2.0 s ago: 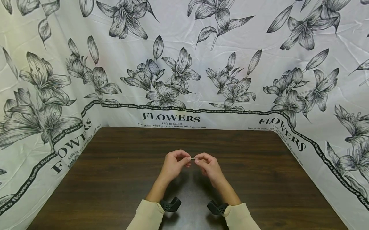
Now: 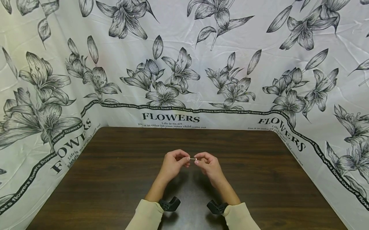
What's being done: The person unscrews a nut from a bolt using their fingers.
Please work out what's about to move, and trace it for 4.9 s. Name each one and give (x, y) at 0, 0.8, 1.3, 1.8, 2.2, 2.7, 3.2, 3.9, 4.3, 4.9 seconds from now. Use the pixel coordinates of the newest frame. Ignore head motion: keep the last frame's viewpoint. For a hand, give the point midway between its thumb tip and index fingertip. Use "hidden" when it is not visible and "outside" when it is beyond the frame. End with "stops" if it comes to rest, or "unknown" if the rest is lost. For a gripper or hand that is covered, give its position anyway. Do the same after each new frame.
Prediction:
small silver bolt: (192, 159) (192, 160) (192, 160) (192, 160) (191, 161) (188, 161) (188, 164) (186, 167) stops
small silver nut: (196, 159) (196, 160) (196, 160) (196, 161) (196, 161) (196, 161) (195, 164) (197, 169) stops
left hand: (186, 159) (186, 159) (185, 159) (185, 160) (185, 161) (182, 162) (180, 163) (178, 167) (179, 169) (179, 170)
right hand: (191, 161) (192, 162) (190, 162) (190, 162) (190, 163) (192, 163) (191, 166) (193, 171) stops

